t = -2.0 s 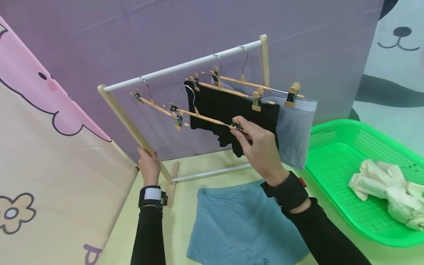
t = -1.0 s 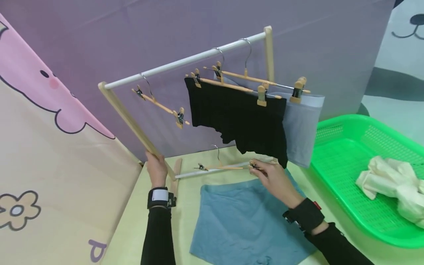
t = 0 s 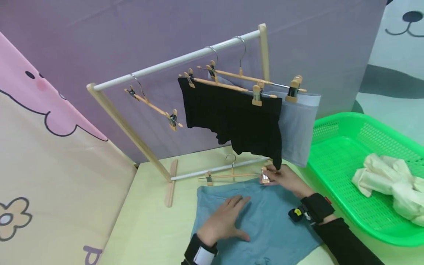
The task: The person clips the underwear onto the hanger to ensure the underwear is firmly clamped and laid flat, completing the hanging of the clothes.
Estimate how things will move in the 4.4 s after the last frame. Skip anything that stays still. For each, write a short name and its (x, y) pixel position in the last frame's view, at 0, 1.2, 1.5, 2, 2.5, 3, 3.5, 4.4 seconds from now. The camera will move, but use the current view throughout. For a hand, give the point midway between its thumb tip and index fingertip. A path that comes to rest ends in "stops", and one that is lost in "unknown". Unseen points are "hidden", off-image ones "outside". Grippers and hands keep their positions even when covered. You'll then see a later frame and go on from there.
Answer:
teal blue underwear: (252, 222) (252, 222) (252, 222) (252, 222) (252, 222) (252, 222) (258, 218) (258, 216)
left hand: (249, 218) (255, 230) (256, 233) (262, 209) (274, 168) (274, 168) (272, 166) (270, 162)
right hand: (263, 173) (267, 173) (272, 174) (270, 174) (271, 170) (272, 169) (277, 172) (275, 170)

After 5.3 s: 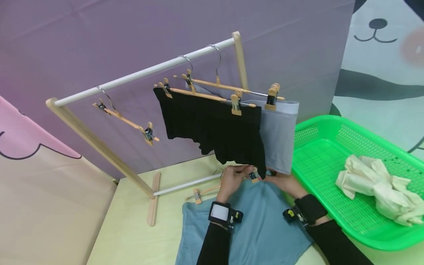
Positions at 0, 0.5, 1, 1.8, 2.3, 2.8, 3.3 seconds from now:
left hand: (253, 168) (254, 169) (247, 169) (208, 194) (205, 191) (202, 191) (197, 199)

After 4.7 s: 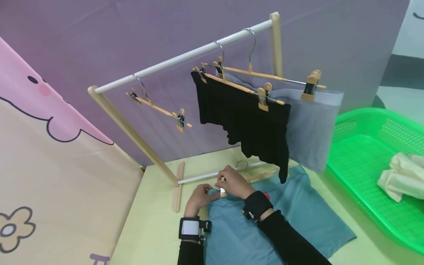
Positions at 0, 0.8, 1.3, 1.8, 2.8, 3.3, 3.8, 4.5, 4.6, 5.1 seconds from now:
teal blue underwear: (273, 219) (274, 218) (274, 219) (273, 220) (273, 220) (271, 222) (266, 223) (263, 224) (262, 224) (259, 225)
left hand: (218, 195) (220, 195) (222, 193) (220, 188) (218, 188) (217, 188) (219, 186) (216, 187) (216, 186) (210, 185)
right hand: (218, 184) (220, 187) (216, 177) (217, 178) (218, 178) (227, 170) (256, 167) (265, 182) (265, 182) (262, 187)

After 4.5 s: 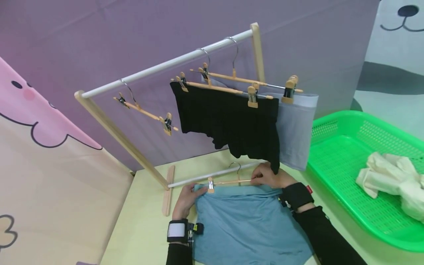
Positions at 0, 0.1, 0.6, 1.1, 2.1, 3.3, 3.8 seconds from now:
wooden clip hanger: (239, 182) (239, 182) (235, 184) (231, 189) (226, 190) (226, 137) (216, 111)
teal blue underwear: (250, 224) (250, 224) (247, 225) (244, 226) (242, 229) (247, 171) (239, 151)
left hand: (205, 189) (206, 188) (200, 187) (174, 181) (160, 177) stops
right hand: (252, 183) (252, 183) (249, 188) (245, 191) (244, 192) (247, 140) (237, 115)

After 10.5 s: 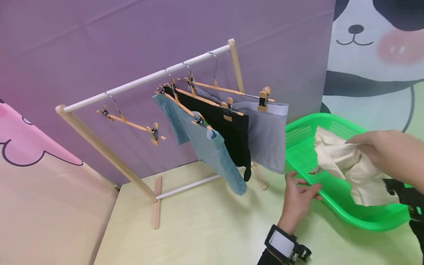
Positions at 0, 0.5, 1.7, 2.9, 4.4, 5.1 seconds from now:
cream white underwear: (351, 166) (332, 196) (300, 212) (273, 222) (232, 245) (237, 242)
right hand: (353, 147) (325, 179) (289, 196) (249, 197) (284, 205) (243, 208)

